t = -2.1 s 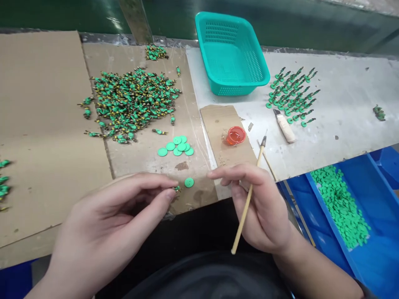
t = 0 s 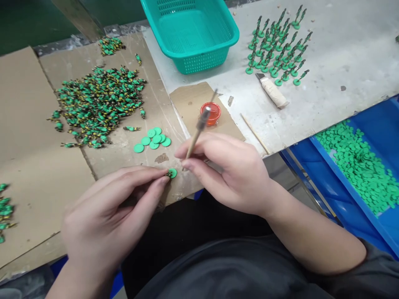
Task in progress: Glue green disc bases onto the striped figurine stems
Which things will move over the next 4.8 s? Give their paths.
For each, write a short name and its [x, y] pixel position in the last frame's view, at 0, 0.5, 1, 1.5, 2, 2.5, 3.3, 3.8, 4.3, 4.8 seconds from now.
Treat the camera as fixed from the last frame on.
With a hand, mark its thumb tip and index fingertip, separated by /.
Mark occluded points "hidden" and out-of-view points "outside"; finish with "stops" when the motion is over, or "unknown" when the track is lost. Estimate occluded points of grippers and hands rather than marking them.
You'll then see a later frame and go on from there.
wooden glue applicator stick: [198, 134] [160, 130] [118, 149] [173, 143] [142, 163] [228, 118] [227, 141] [217, 150] [264, 156] [334, 153]
striped green figurine: [167, 174] [168, 174] [168, 175] [168, 176] [168, 176] [167, 175] [146, 203] [115, 244] [220, 109] [255, 63]
green disc base: [173, 173] [173, 173] [173, 173] [173, 173] [173, 173] [173, 174] [162, 200] [149, 232] [221, 120] [250, 75]
right hand: [183, 167]/[173, 168] [168, 172]/[154, 182] [158, 179]/[145, 186] [171, 175]/[159, 183] [164, 181]/[149, 187] [196, 152]/[188, 159] [205, 162]/[203, 164] [197, 169]/[203, 168] [249, 170]/[243, 174] [328, 158]/[311, 165]

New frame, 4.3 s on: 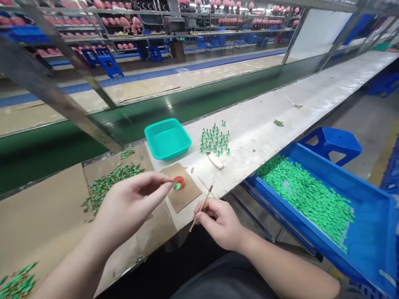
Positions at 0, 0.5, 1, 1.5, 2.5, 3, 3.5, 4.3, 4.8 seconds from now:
wooden glue applicator stick: [202, 206] [234, 197] [237, 179] [257, 191] [252, 185] outside outside [156, 273] [166, 266]
striped green figurine: [180, 185] [202, 153] hidden hidden [206, 146] hidden hidden hidden hidden
green disc base: [183, 188] [204, 155] hidden hidden hidden hidden hidden hidden hidden
small knife with white wrapped handle: [214, 160] [214, 160] [214, 160] [214, 160] [214, 160] [214, 160] [214, 160] [176, 238] [182, 244]
right hand: [193, 216]/[193, 219] [227, 201]/[226, 205] [214, 194]/[222, 193] [240, 196]/[241, 195] [247, 185]/[243, 188] outside [191, 218]/[196, 209] [185, 240]/[176, 241] [182, 242]/[181, 250]

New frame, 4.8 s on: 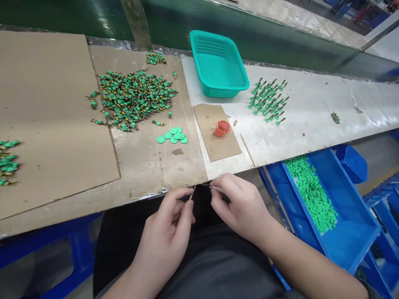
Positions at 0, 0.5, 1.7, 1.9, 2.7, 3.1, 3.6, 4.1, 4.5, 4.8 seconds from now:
small knife with white wrapped handle: [218, 190] [205, 187] [209, 182] [207, 188] [212, 182] [208, 190] [209, 190] [210, 189] [209, 188] [208, 184]
right hand: [215, 188]/[211, 195] [199, 182]/[200, 194] [203, 178]/[204, 192] [201, 180]/[203, 193] [205, 179]/[205, 193] [201, 182]/[203, 195] [203, 182]/[205, 195] stops

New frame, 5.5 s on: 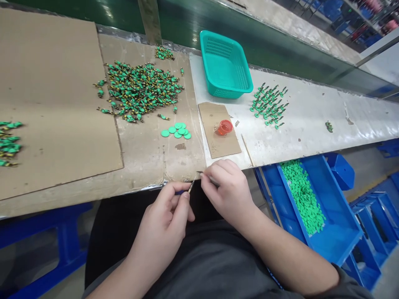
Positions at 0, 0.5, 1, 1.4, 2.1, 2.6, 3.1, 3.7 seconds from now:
wooden glue applicator stick: [188, 194] [188, 194] [187, 195] [187, 196] [187, 194] [187, 196] [199, 224] [266, 205]
small knife with white wrapped handle: [211, 178] [209, 185] [208, 180] [207, 188] [211, 179] [211, 179] [222, 225] [281, 217]
left hand: [190, 194]/[189, 193] [190, 193]/[190, 191] [189, 193]/[188, 192] [190, 194]/[189, 193] [190, 195]/[188, 194] [190, 195]/[187, 195] [197, 218]/[187, 214] [226, 238]/[247, 231]
right hand: [206, 174]/[206, 188] [201, 177]/[203, 190] [203, 175]/[203, 190] [200, 178]/[203, 191] [204, 175]/[204, 189] [205, 175]/[207, 188] [194, 239]/[206, 239] [262, 214]/[261, 217]

